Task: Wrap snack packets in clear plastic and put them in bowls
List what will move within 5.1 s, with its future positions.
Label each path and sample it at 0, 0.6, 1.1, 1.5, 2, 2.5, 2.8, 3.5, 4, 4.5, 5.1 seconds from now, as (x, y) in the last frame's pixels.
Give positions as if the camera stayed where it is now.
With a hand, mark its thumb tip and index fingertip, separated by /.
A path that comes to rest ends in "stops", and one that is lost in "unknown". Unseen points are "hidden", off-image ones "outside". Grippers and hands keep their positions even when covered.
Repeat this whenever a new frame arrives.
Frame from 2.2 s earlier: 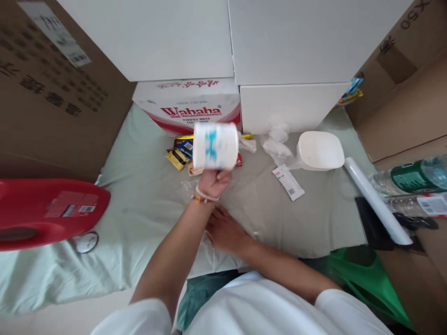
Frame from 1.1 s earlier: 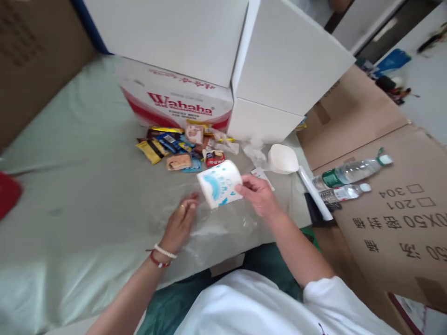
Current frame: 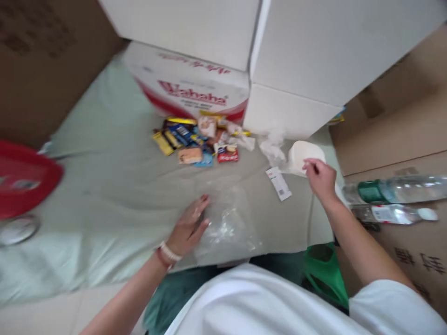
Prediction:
clear plastic sheet: (227, 225) (206, 222) (211, 222) (210, 231) (194, 235) (204, 248) (213, 234) (199, 227) (195, 238) (189, 246) (186, 266)
red and white snack packet: (227, 154) (227, 154) (227, 154) (227, 154) (227, 154) (227, 154) (227, 154) (227, 154) (227, 154) (226, 153) (245, 158)
clear plastic sheet: (272, 152) (272, 152) (272, 152) (272, 152) (272, 152) (272, 152) (272, 152) (261, 146) (252, 169) stops
left hand: (206, 222)/(210, 200) (167, 187)/(179, 180) (171, 210)/(167, 201) (205, 231)/(199, 240) (162, 261)/(152, 271) (176, 221)/(181, 211) (199, 202)/(194, 185) (194, 209)/(189, 189) (192, 208)/(189, 190) (191, 217)/(186, 196) (201, 225)/(187, 198)
right hand: (306, 164)/(301, 162) (267, 224)/(255, 226) (193, 210)/(188, 193) (194, 208)/(189, 192) (195, 204)/(192, 189) (197, 206)/(191, 192) (203, 196)/(195, 185) (256, 151)/(257, 143) (249, 255)/(234, 247) (233, 157)/(228, 145) (242, 166)/(242, 154)

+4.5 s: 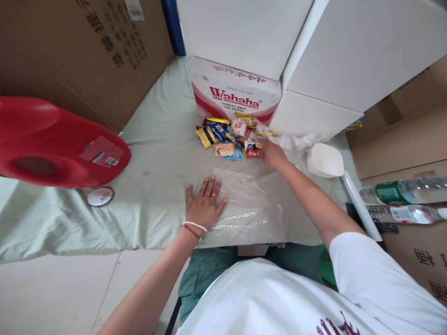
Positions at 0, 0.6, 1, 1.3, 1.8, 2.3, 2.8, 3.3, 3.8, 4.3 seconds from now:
clear plastic sheet: (244, 208) (246, 219) (246, 219) (246, 219) (246, 219) (246, 219) (246, 219) (246, 219) (255, 221) (245, 204)
red and white snack packet: (254, 149) (274, 153) (253, 228) (256, 228) (267, 206) (242, 246) (246, 207) stops
left hand: (226, 199)/(221, 182) (233, 208)/(222, 183) (230, 206)/(216, 184) (230, 217)/(222, 190) (224, 228)/(222, 195) (232, 218)/(219, 191) (228, 223)/(218, 191) (221, 220)/(213, 191) (219, 232)/(226, 225) (206, 211)/(209, 205)
right hand: (261, 152)/(257, 142) (271, 158)/(272, 149) (263, 231)/(252, 226) (262, 234)/(254, 220) (270, 213)/(267, 202) (248, 250)/(242, 234) (249, 213)/(247, 200) (265, 225)/(262, 203) (275, 221)/(268, 221) (261, 184)/(260, 177)

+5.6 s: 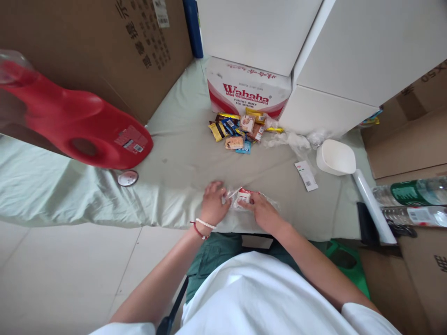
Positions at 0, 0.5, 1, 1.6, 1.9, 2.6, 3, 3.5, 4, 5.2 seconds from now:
clear plastic sheet: (246, 201) (255, 198) (240, 192) (261, 182) (348, 151) (329, 156) stops
red and white snack packet: (244, 198) (247, 194) (240, 192) (258, 183) (347, 152) (329, 156) stops
clear plastic sheet: (298, 143) (298, 143) (298, 143) (298, 143) (298, 143) (296, 172) (274, 190) (246, 185) (248, 196) (256, 181)
crumpled strip of clear plastic: (275, 140) (275, 140) (275, 140) (275, 140) (275, 140) (275, 140) (275, 140) (275, 140) (277, 137) (296, 138)
left hand: (230, 199)/(228, 198) (252, 209)/(255, 197) (246, 213)/(251, 202) (210, 204)/(212, 201) (215, 205)/(218, 202) (221, 207)/(224, 205) (264, 196)/(265, 201) (233, 184)/(232, 185) (227, 201)/(226, 202) unknown
right hand: (249, 207)/(237, 203) (267, 206)/(262, 198) (245, 186)/(241, 188) (265, 189)/(258, 180) (354, 151)/(351, 150) (295, 173)/(295, 173) (272, 203)/(273, 199) (300, 171)/(301, 171) (276, 139)/(285, 137) (267, 182)/(268, 187)

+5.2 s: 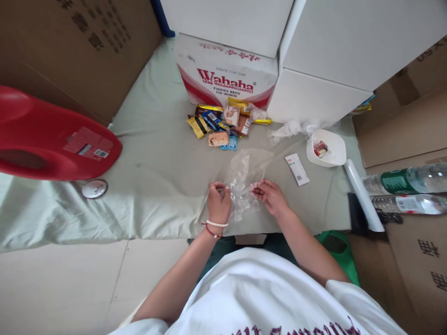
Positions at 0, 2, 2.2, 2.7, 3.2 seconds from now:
clear plastic sheet: (244, 181) (250, 177) (240, 185) (241, 185) (239, 173)
right hand: (255, 182)/(258, 186) (269, 162)/(269, 168) (269, 164)/(269, 170) (269, 167)/(268, 172) (268, 167)/(267, 172)

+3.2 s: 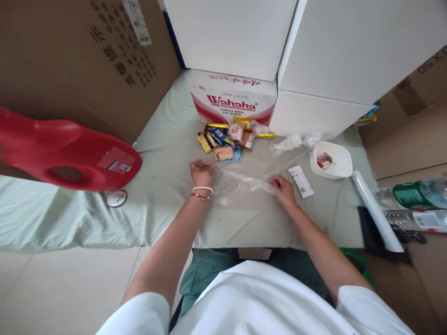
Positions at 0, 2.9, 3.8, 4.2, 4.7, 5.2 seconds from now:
clear plastic sheet: (243, 184) (243, 205) (246, 188) (246, 193) (246, 189) (244, 192)
left hand: (212, 164)/(204, 158) (228, 200)/(221, 206) (229, 187)/(224, 175) (226, 188)/(220, 182) (223, 173)/(224, 177) (224, 185)/(217, 188)

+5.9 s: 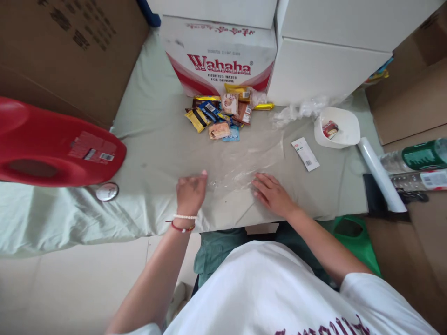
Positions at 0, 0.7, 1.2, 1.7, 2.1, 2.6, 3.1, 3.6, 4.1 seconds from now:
clear plastic sheet: (243, 167) (253, 175) (258, 172) (248, 185) (248, 185) (248, 185) (248, 185) (248, 185) (243, 192)
brown snack packet: (243, 114) (243, 114) (243, 114) (255, 137) (267, 162) (257, 166) (259, 164) (257, 169) (252, 168)
left hand: (207, 171)/(204, 181) (227, 170)/(221, 159) (239, 174)/(232, 157) (241, 175)/(233, 157) (241, 175)/(233, 156) (240, 175)/(232, 156) (240, 174)/(230, 155) (236, 173)/(227, 155) (233, 173)/(226, 157)
right hand: (257, 193)/(250, 185) (265, 209)/(256, 196) (284, 175)/(278, 175) unknown

